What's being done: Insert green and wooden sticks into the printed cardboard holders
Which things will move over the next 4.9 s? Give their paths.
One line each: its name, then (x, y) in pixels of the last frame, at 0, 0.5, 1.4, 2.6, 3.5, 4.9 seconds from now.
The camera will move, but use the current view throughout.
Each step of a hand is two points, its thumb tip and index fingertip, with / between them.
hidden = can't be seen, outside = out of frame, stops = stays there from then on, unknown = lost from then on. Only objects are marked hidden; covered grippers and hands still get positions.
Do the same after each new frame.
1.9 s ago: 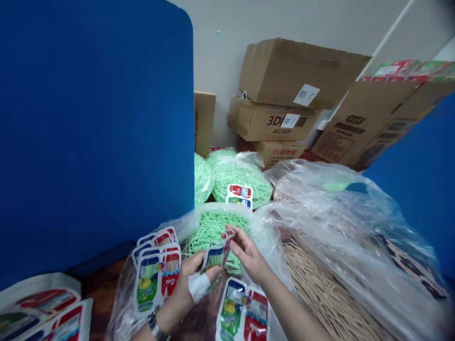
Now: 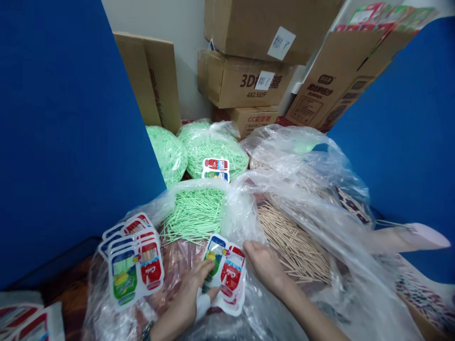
printed red and green soda-design holder: (223, 266) (223, 265) (232, 259) (256, 255) (300, 242) (250, 256)
small bunch of wooden sticks: hidden hidden hidden (301, 227) (333, 225) hidden
left hand: (213, 288)/(216, 265) (220, 282)/(205, 240) (232, 269)/(226, 269) (255, 268)/(246, 269) (286, 253)/(285, 253) (239, 261)/(229, 269)
right hand: (246, 251)/(247, 256) (229, 258)/(228, 260) (273, 234)/(271, 230) (303, 218)/(296, 223) (329, 228)/(317, 225) (253, 259)/(251, 240)

